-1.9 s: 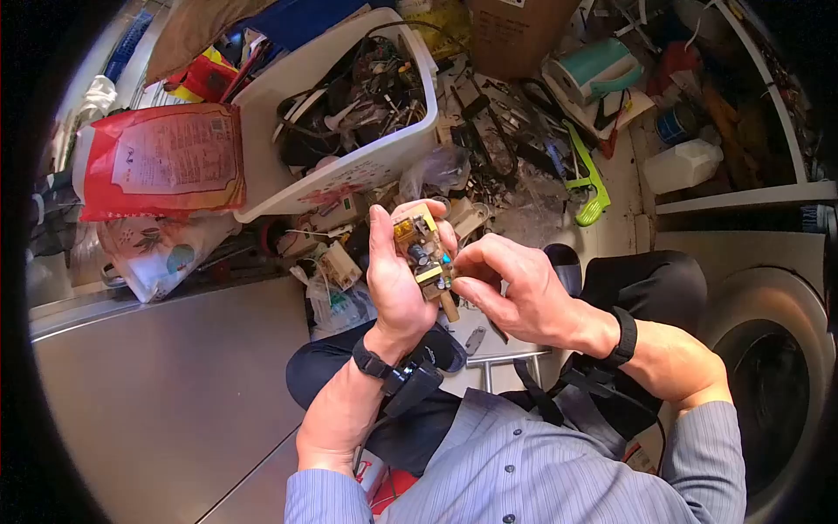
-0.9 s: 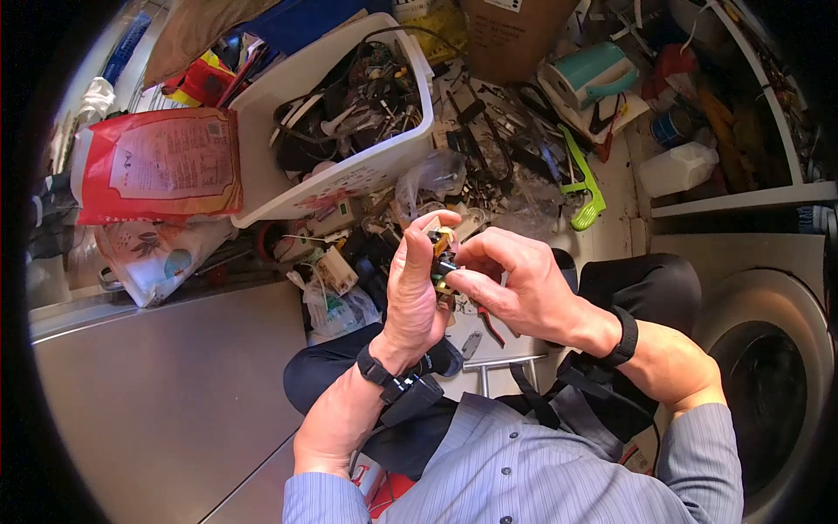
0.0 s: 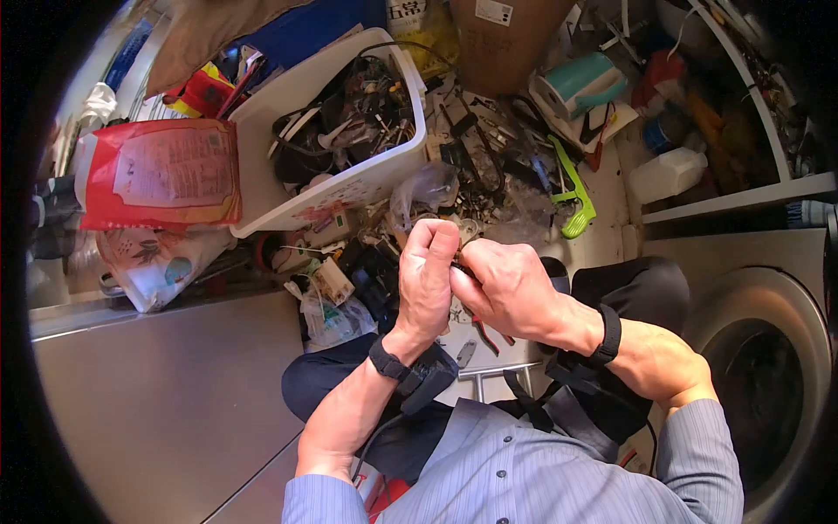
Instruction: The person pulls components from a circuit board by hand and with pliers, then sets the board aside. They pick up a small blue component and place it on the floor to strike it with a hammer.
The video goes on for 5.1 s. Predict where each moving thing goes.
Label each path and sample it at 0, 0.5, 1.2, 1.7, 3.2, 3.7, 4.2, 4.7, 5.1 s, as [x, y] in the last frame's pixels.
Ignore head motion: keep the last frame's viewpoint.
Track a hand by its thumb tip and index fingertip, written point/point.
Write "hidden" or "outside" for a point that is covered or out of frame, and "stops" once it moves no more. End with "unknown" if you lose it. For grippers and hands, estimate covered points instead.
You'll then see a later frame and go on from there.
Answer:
small circuit board: [444, 264] [446, 258] [437, 243] [393, 263] [406, 272] [429, 275] [292, 242] [268, 255] [293, 258]
small blue and yellow component: hidden hidden hidden [400, 273] [415, 282] [353, 261] [297, 241] [272, 257] [298, 259]
left hand: [440, 225]/[459, 236] [413, 228]/[449, 242] [433, 223]/[433, 234] [359, 209]/[388, 233] [368, 216]/[417, 240] [399, 225]/[439, 247] [249, 205]/[283, 204] [231, 220]/[259, 215] [255, 220]/[291, 211]
right hand: [451, 279]/[472, 274] [448, 284]/[466, 273] [444, 267]/[467, 263] [450, 260]/[431, 266] [433, 294]/[433, 278] [441, 274]/[440, 276] [473, 252]/[470, 258] [445, 268]/[449, 269] [447, 269]/[457, 268]

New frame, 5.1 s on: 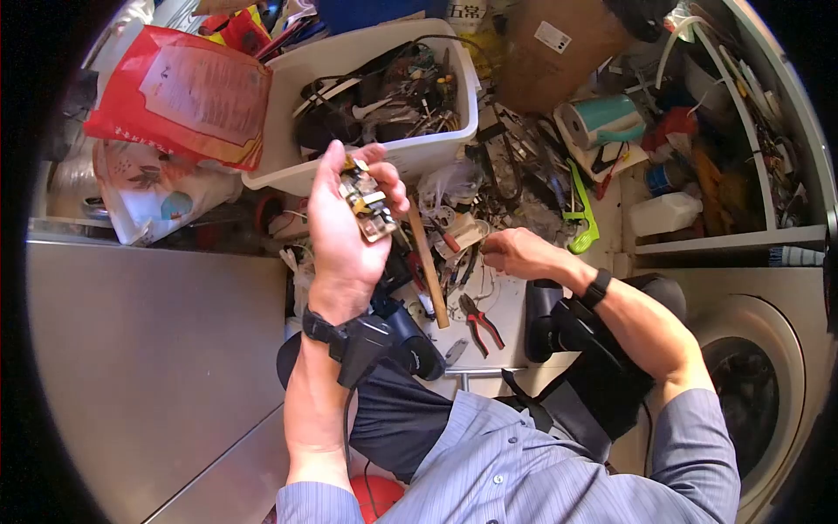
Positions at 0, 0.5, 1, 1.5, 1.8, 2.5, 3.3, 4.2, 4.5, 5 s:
small circuit board: [367, 200] [460, 215] [467, 216] [428, 217] [421, 220] [413, 220] [428, 208] [445, 218] [445, 229] [458, 242]
red and black pliers: [477, 321] [477, 321] [477, 321] [475, 315] [475, 311] [530, 248] [572, 207] [506, 241] [500, 244] [501, 255]
small blue and yellow component: [372, 203] [464, 226] [467, 219] [429, 216] [422, 217] [419, 223] [432, 212] [448, 227] [446, 234] hidden
left hand: [332, 149]/[381, 151] [429, 159]/[481, 177] [441, 164]/[491, 185] [400, 168]/[454, 179] [389, 178]/[440, 185] [379, 167]/[433, 176] [400, 157]/[465, 160] [435, 168]/[466, 181] [442, 177]/[462, 195] [463, 199]/[466, 227]
right hand: [483, 255]/[489, 257] [486, 257]/[475, 257] [501, 253]/[496, 263] [483, 325]/[486, 318] [484, 328]/[490, 315] [556, 307]/[543, 297] [590, 305]/[564, 286] [541, 271]/[534, 239] [538, 269]/[531, 240] [531, 267]/[526, 242]

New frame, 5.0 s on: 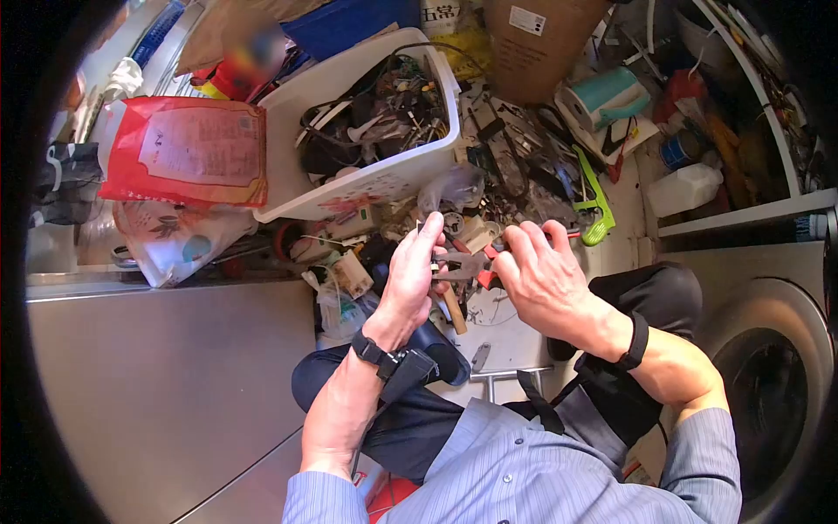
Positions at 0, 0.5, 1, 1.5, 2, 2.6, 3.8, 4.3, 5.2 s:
small circuit board: [433, 258] [437, 263] [440, 268] [444, 274] [435, 262] [410, 242] [443, 245] [443, 253] [430, 248]
red and black pliers: [477, 267] [487, 279] [489, 294] [491, 306] [494, 316] [524, 278] [489, 285] [480, 287] [478, 294]
small blue and yellow component: hidden hidden hidden [445, 272] [442, 274] [419, 243] hidden [443, 254] hidden
left hand: [431, 216]/[442, 242] [441, 222]/[456, 247] [451, 230]/[458, 253] [435, 227]/[448, 244] [402, 219]/[453, 227] [368, 205]/[417, 205] [462, 230]/[461, 223] [423, 209]/[448, 216] [405, 202]/[443, 214]
right hand: [510, 276]/[501, 251] [519, 288]/[511, 265] [519, 313]/[509, 287] [510, 349]/[487, 329] [508, 367]/[479, 345] [504, 306]/[491, 300] [506, 304]/[515, 292] [490, 310]/[500, 295] [480, 326]/[480, 327]

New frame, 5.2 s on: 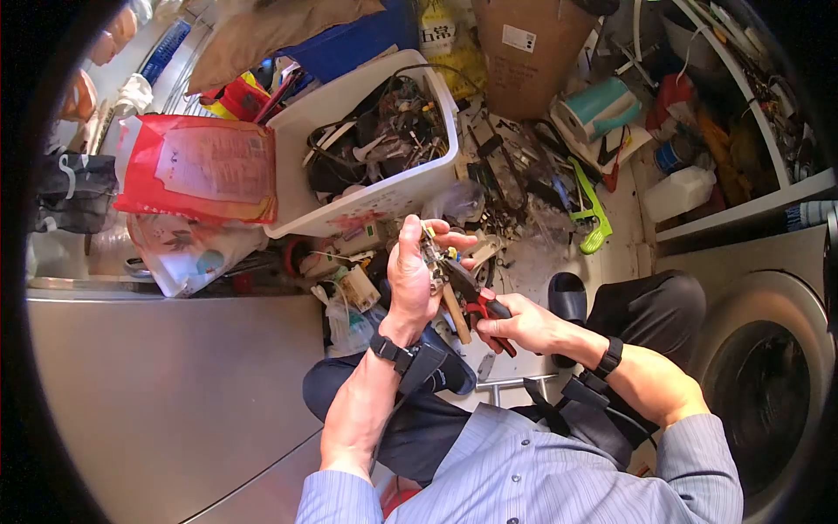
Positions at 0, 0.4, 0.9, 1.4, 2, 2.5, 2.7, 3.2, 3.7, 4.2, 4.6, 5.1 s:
small circuit board: [432, 258] [425, 257] [433, 261] [441, 254] [416, 255] [371, 240] [295, 253] [209, 224] [148, 201] [272, 253] [282, 255] [135, 188]
red and black pliers: [478, 300] [478, 304] [478, 313] [484, 310] [477, 302] [481, 302] [468, 307] [452, 316] [451, 312] [457, 314] [456, 320] [459, 334]
red plastic rice bag: [198, 169] [198, 169] [198, 169] [198, 169] [198, 169] [198, 169] [198, 169] [198, 169] [195, 150] [303, 135] [305, 137] [207, 126]
small blue and yellow component: hidden hidden [451, 268] [455, 271] [458, 274] hidden hidden hidden hidden hidden [432, 302] [431, 313]
left hand: [408, 216]/[443, 227] [400, 218]/[434, 229] [410, 219]/[440, 232] [448, 235]/[463, 240] [381, 217]/[434, 222] [332, 214]/[367, 208] [255, 237]/[297, 222] [173, 228]/[160, 214] [153, 193]/[138, 199] [283, 249]/[256, 248] [290, 269]/[269, 248] [147, 175]/[143, 186]
right hand: [480, 330]/[480, 331] [485, 330]/[486, 329] [486, 344]/[489, 347] [484, 333]/[485, 344] [487, 329]/[486, 318] [490, 329]/[492, 322] [479, 333]/[483, 327] [465, 340]/[465, 332] [460, 341]/[460, 325] [468, 335]/[466, 320] [471, 341]/[472, 327] [470, 350]/[475, 337]

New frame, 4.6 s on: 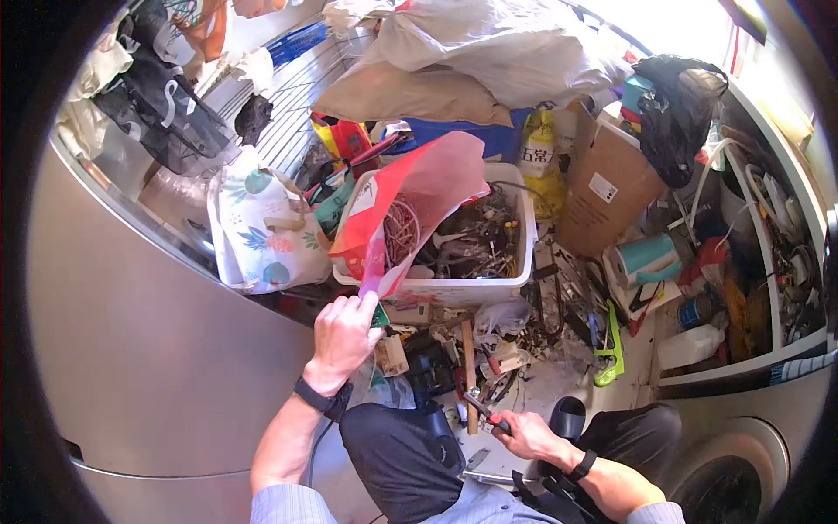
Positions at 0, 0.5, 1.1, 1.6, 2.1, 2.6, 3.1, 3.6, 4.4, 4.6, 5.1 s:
small circuit board: [378, 316] [271, 187] [272, 227] [250, 242] [359, 343] [391, 409] [401, 447] [402, 452] [400, 467] stops
red and black pliers: [487, 413] [489, 424] [490, 419] [487, 423] [488, 419] [481, 437] [479, 451] [483, 455] stops
red plastic rice bag: [409, 212] [338, 162] [437, 242] stops
small blue and yellow component: [473, 393] [471, 402] [474, 397] [473, 404] [473, 400] [461, 415] [458, 431] [460, 433] [460, 440] stops
left hand: [379, 329]/[372, 306] [292, 186]/[278, 190] [258, 210]/[263, 200] [245, 237]/[244, 224] [333, 316]/[374, 311] [364, 387]/[401, 383] [375, 429]/[409, 422] [367, 432]/[408, 428] [363, 450]/[409, 451] [382, 461]/[410, 453] [399, 469]/[410, 450]
right hand: [494, 432]/[497, 422] [494, 439]/[500, 430] [495, 438]/[497, 428] [494, 442]/[498, 432] [494, 442]/[494, 430] [490, 454]/[491, 442] [489, 469]/[492, 457] [493, 470]/[496, 459] [495, 474]/[501, 463] stops

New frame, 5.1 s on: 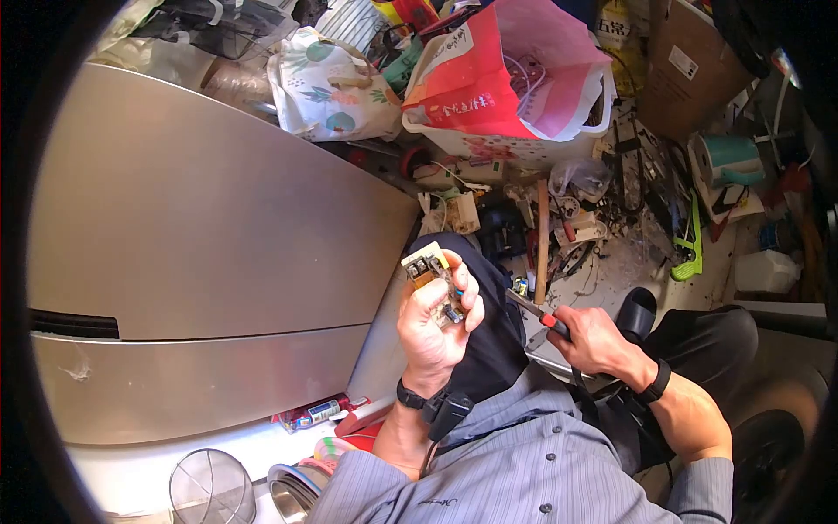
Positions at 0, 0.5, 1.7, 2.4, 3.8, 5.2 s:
small circuit board: [433, 282] [436, 278] [470, 274] [465, 267] [480, 289] [468, 263]
left hand: [434, 280]/[453, 259] [456, 295]/[453, 249] [489, 279]/[471, 243] [477, 274]/[473, 255] [474, 299]/[489, 281] [461, 266]/[470, 240]

